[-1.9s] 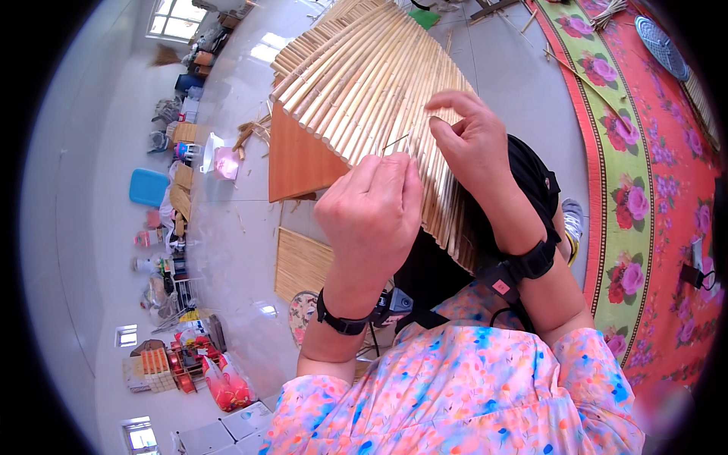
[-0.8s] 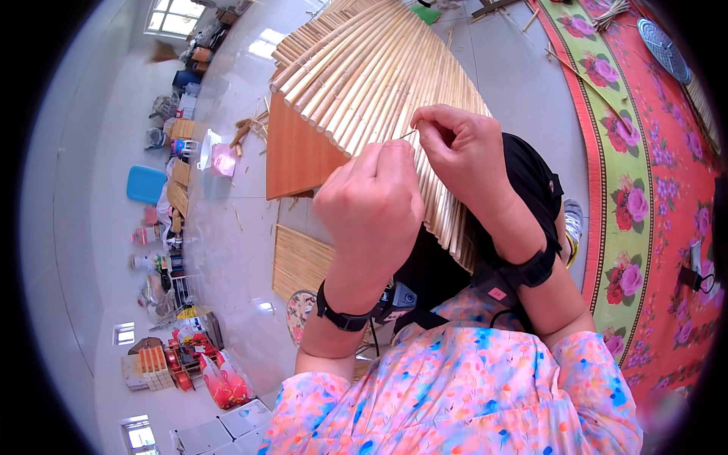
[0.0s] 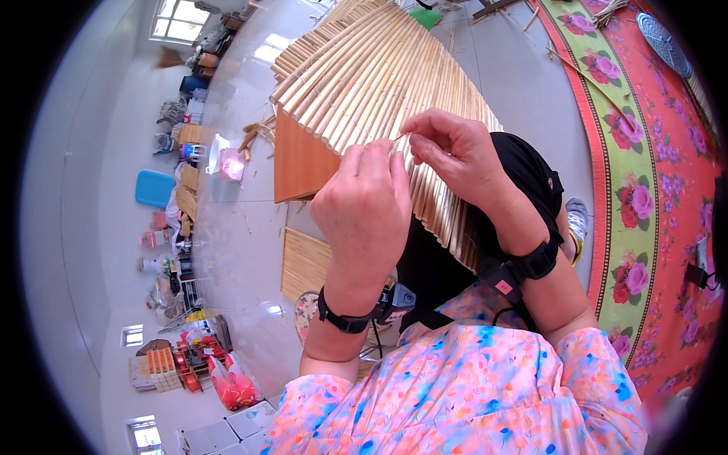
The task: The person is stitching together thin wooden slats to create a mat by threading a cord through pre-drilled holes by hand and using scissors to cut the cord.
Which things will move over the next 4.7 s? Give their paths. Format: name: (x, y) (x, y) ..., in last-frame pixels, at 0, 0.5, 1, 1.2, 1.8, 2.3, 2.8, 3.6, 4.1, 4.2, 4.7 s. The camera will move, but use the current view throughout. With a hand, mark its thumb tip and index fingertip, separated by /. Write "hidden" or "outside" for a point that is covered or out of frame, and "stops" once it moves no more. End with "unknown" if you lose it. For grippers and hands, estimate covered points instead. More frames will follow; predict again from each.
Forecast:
left hand: (397, 160)/(388, 145) (390, 155)/(385, 135) (381, 153)/(386, 137) (384, 153)/(381, 139) (387, 143)/(385, 144) (386, 140)/(385, 147) (385, 139)/(384, 146) (386, 143)/(377, 136) (390, 145)/(384, 124) (389, 142)/(385, 127) (376, 138)/(372, 138)
right hand: (412, 141)/(404, 126) (441, 119)/(437, 117) (411, 143)/(407, 133) (416, 136)/(413, 129) (407, 127)/(399, 123) (406, 123)/(397, 119) (408, 114)/(403, 114) (418, 137)/(403, 100) (412, 134)/(409, 136) (411, 137)/(409, 138) (443, 123)/(436, 92)

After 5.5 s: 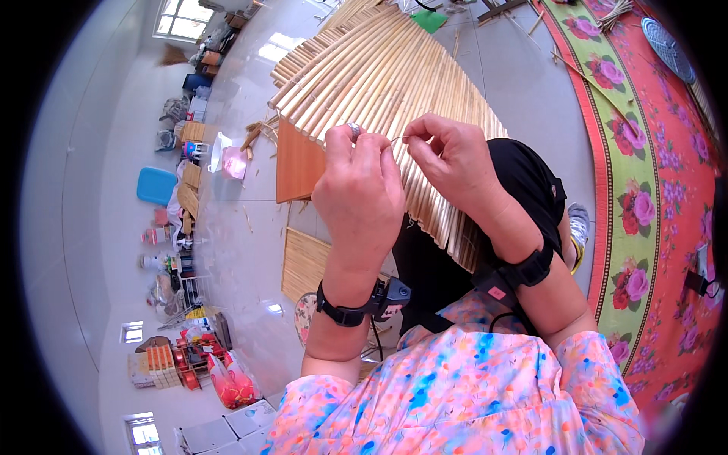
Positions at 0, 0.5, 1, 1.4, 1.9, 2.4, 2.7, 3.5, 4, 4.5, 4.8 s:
fan-shaped wooden slat mat: (391, 105) (391, 105) (391, 105) (391, 105) (391, 105) (391, 105) (398, 107) (470, 111) (483, 112) (488, 111) (503, 104)
left hand: (387, 147)/(381, 141) (386, 147)/(379, 146) (388, 160)/(378, 137) (386, 149)/(387, 137) (388, 148)/(385, 142) (346, 185)/(323, 173) (417, 199)/(401, 170) (517, 250)/(511, 212) (490, 179)/(484, 155) (421, 133)/(413, 114) (288, 158)/(324, 123)
right hand: (412, 140)/(409, 138) (453, 115)/(451, 82) (413, 141)/(409, 134) (401, 153)/(400, 142) (419, 128)/(418, 127) (478, 124)/(497, 90) (421, 186)/(421, 168) (500, 194)/(531, 199) (525, 186)/(544, 192) (521, 186)/(540, 215) (543, 189)/(564, 233)

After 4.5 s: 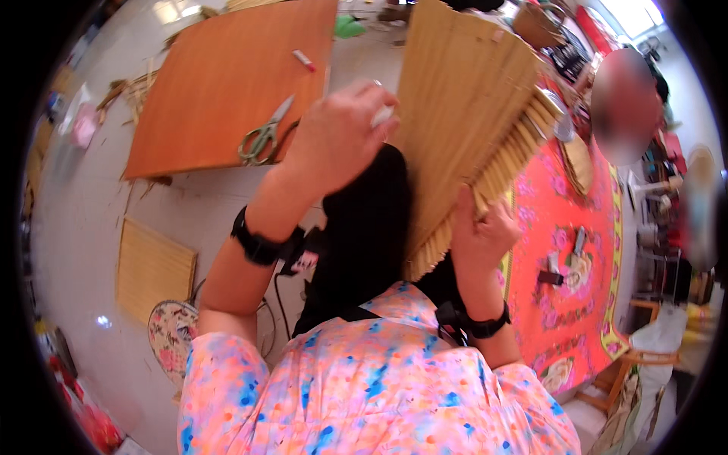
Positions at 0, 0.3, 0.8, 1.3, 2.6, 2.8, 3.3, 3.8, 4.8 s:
fan-shaped wooden slat mat: (469, 125) (466, 124) (453, 117) (459, 124) (467, 126) (464, 125) stops
dark metal pliers: (284, 136) (284, 136) (284, 136) (291, 132) (433, 205) (437, 203) (435, 206) (336, 207) (295, 129)
thin white cord: hidden hidden hidden hidden hidden hidden hidden (400, 174) (437, 190)
left hand: (388, 122)/(387, 101) (208, 100)/(266, 75) (138, 181)/(169, 102) (297, 158)/(287, 141) (421, 233)/(407, 233) (427, 230)/(415, 229) (437, 235)/(428, 229) (351, 243)/(334, 243) (302, 139)/(291, 133)
right hand: (466, 188)/(478, 211) (472, 193)/(486, 227) (472, 186)/(482, 203) (469, 185)/(487, 224) (461, 185)/(470, 193) (459, 186)/(467, 191) (455, 174)/(466, 190) (470, 169)/(473, 182) (447, 195)/(469, 199)

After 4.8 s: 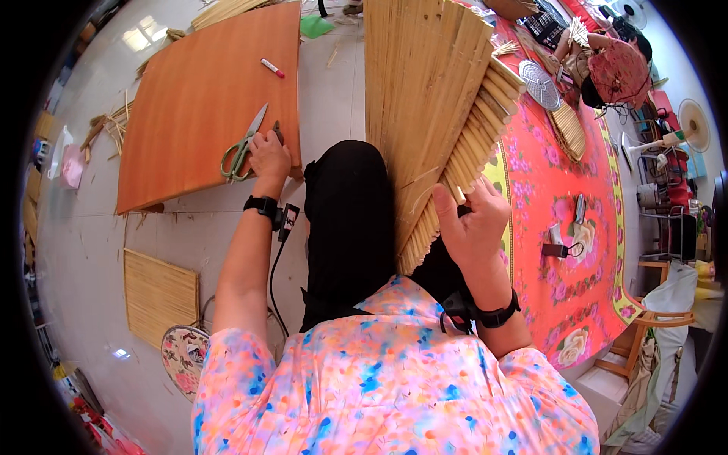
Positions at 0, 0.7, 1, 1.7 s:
fan-shaped wooden slat mat: (432, 111) (400, 110) (390, 107) (380, 108)
dark metal pliers: (276, 136) (306, 138) (306, 138) hidden
thin white cord: (419, 182) hidden hidden (346, 182)
left hand: (285, 145)/(274, 141) (390, 170)/(391, 166) (380, 174)/(381, 168) (338, 186)/(342, 189)
right hand: (429, 187)/(454, 188) (399, 213)/(426, 168) (401, 212)/(417, 173) (395, 209)/(418, 163)

